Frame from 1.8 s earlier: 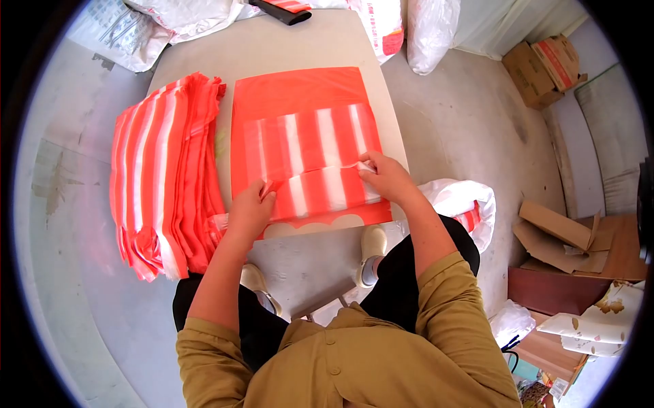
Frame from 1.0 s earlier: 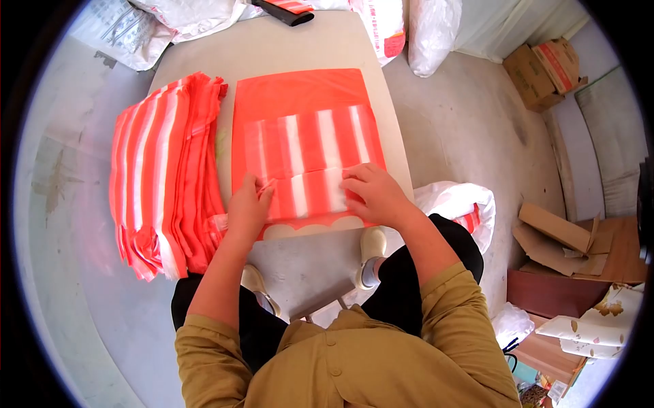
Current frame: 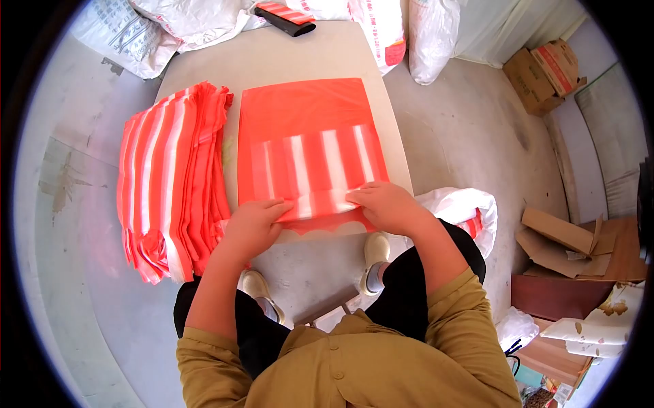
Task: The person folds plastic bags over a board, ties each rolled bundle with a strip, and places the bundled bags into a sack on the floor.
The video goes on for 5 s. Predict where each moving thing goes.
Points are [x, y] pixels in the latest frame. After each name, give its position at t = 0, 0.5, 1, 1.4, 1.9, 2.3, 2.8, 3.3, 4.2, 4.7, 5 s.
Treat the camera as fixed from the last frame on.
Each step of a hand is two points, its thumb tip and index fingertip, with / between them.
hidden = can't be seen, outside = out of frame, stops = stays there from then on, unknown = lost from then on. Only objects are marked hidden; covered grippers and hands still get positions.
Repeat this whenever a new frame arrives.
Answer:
red and white striped plastic bags: [317, 175] [318, 193] [322, 189] [321, 189] [321, 203] [322, 203] [319, 192] [319, 188] [316, 189] stops
left hand: [275, 222]/[285, 206] [273, 206]/[268, 201] [301, 228]/[307, 199] [289, 223]/[299, 197] [280, 225]/[293, 213] [272, 214]/[272, 202] [272, 193]/[265, 176] [295, 207]/[302, 185] [266, 224]/[280, 201] [291, 304]/[293, 293] [226, 274]/[213, 270]
right hand: [365, 210]/[356, 199] [367, 186]/[372, 178] [335, 220]/[322, 197] [347, 215]/[329, 193] [362, 217]/[356, 207] [376, 193]/[375, 184] [367, 179]/[367, 157] [347, 198]/[329, 179] [371, 202]/[360, 177] [344, 211]/[337, 181] [338, 219]/[329, 191]

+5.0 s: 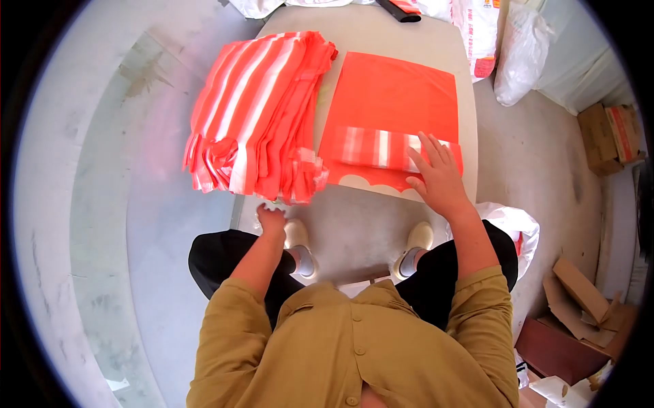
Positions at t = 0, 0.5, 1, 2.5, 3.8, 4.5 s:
red and white striped plastic bags: [389, 150] [389, 150] [389, 150] [407, 149] [388, 148] [389, 147]
green tying strip: hidden [277, 206] [300, 217] [485, 157] [379, 121] [377, 129]
left hand: [277, 208]/[265, 202] [276, 202]/[278, 205] [315, 230]/[316, 231] [394, 155]/[401, 150] [375, 153]/[378, 145] [379, 139]/[382, 124]
right hand: [412, 179]/[412, 150] [418, 181]/[418, 155] [403, 202]/[393, 184] [496, 139]/[495, 133] [390, 134]/[386, 132] [378, 143]/[374, 140]

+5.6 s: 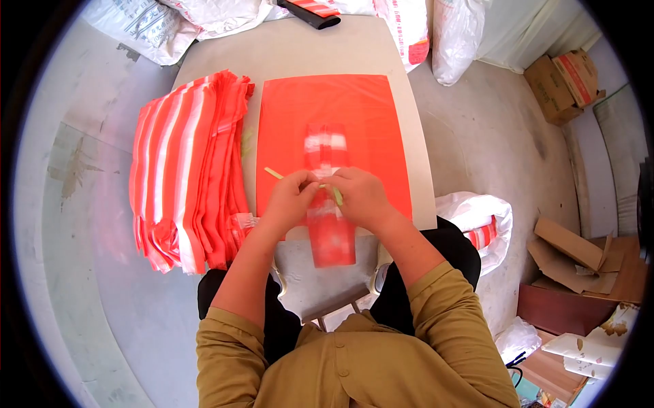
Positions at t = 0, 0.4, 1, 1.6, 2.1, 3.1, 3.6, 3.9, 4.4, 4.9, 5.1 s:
red and white striped plastic bags: [329, 196] [333, 195] [333, 195] [333, 195] [333, 195] [333, 195] [333, 195] [334, 197] [331, 207] [343, 216] [319, 190]
green tying strip: [329, 190] [324, 186] [324, 190] [336, 191] [332, 175] [329, 187] [327, 192] [327, 190] [338, 209] [339, 222] [318, 189]
left hand: [317, 185]/[316, 187] [313, 188]/[301, 189] [316, 192]/[306, 195] [322, 185]/[324, 180] [323, 187]/[321, 186] [322, 191]/[322, 190] [309, 184]/[304, 176] [321, 191]/[316, 187] [327, 201]/[332, 199] [331, 222]/[338, 210] [313, 196]/[318, 185]
right hand: [334, 189]/[330, 183] [348, 186]/[351, 188] [330, 183]/[337, 192] [328, 192]/[327, 188] [329, 191]/[328, 188] [333, 196]/[326, 186] [343, 204]/[335, 193] [344, 193]/[347, 163] [342, 177]/[337, 165] [375, 145]/[366, 143] [337, 184]/[347, 171]

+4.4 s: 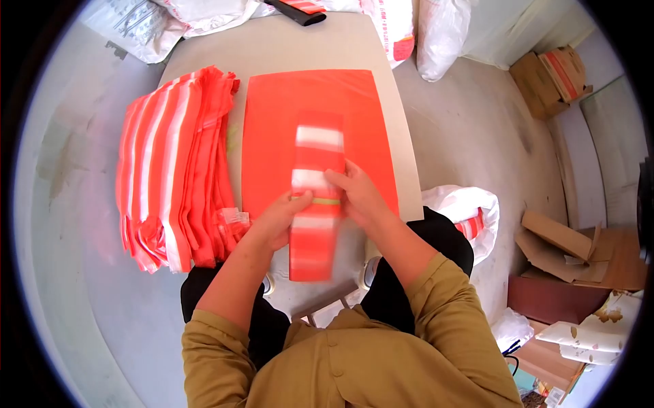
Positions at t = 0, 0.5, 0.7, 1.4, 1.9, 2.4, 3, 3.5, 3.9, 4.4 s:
red and white striped plastic bags: [317, 198] [332, 207] [307, 183] [536, 200] [463, 241] [465, 236] [472, 233] stops
green tying strip: [324, 201] [325, 213] [303, 181] [520, 172] [452, 243] [456, 237] [459, 236] [458, 233] hidden hidden
red and white striped plastic bags: [157, 157] [157, 157] [157, 157] [157, 157] [157, 157] [157, 157] [157, 157] [157, 157] [157, 157] [152, 171]
left hand: [312, 193]/[317, 191] [317, 214]/[324, 203] [299, 188]/[303, 177] [301, 207]/[303, 179] [307, 213]/[308, 185] [307, 211]/[304, 184] [306, 211]/[305, 185] [313, 214]/[308, 188] [284, 207]/[282, 187] [128, 231]/[135, 222]
right hand: [327, 169]/[322, 157] [360, 136]/[351, 135] [323, 175]/[332, 163] [520, 205]/[518, 177] [444, 250]/[446, 246] [444, 243]/[452, 243] [427, 244]/[443, 234] [437, 242]/[448, 234] [466, 174]/[473, 160] [303, 194]/[286, 168]

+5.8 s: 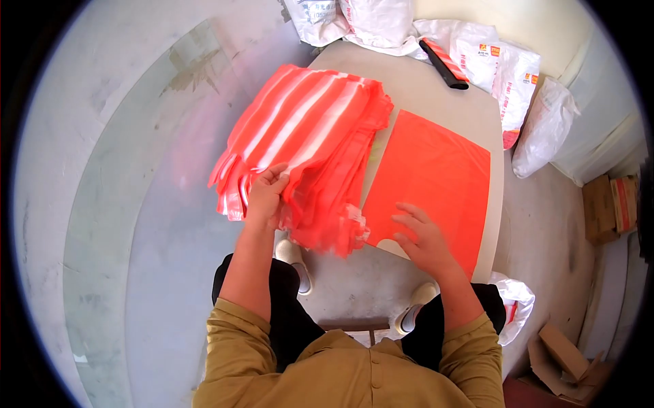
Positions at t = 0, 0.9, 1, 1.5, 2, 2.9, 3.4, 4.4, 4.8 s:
red and white striped plastic bags: [291, 135] [320, 163] [321, 165] [320, 166] [346, 173] [432, 198] [431, 199] [427, 204] [430, 205]
left hand: [287, 170]/[288, 162] [369, 229]/[364, 220] [355, 217]/[351, 212] [273, 183]/[258, 168] [310, 186]/[305, 170] [396, 241]/[395, 207] [397, 231]/[396, 212] [372, 251]/[373, 234] [371, 264]/[368, 259]
right hand: [399, 236]/[396, 217] [380, 213]/[373, 199] [381, 213]/[374, 197] [383, 221]/[377, 205] [419, 229]/[412, 212] [477, 245]/[474, 232] [474, 256]/[470, 242] [473, 263]/[482, 240] [474, 269]/[487, 243]

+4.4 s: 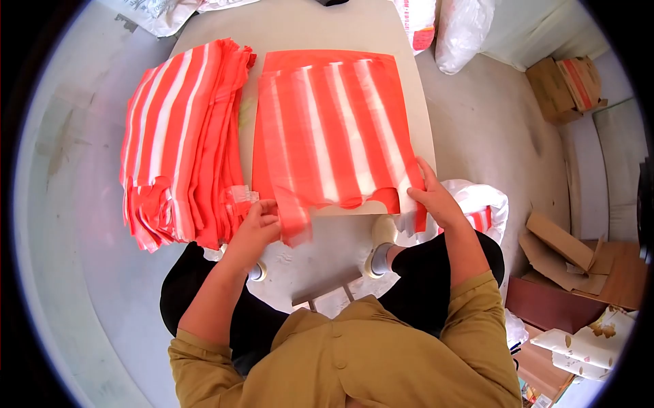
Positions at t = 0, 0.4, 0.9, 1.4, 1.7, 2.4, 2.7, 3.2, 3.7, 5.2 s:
red and white striped plastic bags: [335, 140] [342, 140] [339, 137] [343, 137] [347, 138] [453, 186] [465, 156] [316, 128] [315, 137] [344, 134]
left hand: [279, 225]/[277, 203] [284, 239]/[282, 233] [291, 239]/[286, 238] [363, 208]/[362, 168] [376, 176]/[377, 153] [473, 264]/[507, 216] [414, 219]/[414, 185] [273, 171]/[263, 146] [260, 160]/[262, 148] [277, 125]/[282, 115]
right hand: [410, 191]/[415, 158] [414, 198]/[422, 161] [416, 202]/[406, 180] [409, 187]/[399, 166] [394, 195]/[382, 169] [444, 170]/[424, 159] [502, 109]/[492, 83] [375, 148]/[390, 123] [363, 239]/[355, 225] [397, 188]/[379, 178]

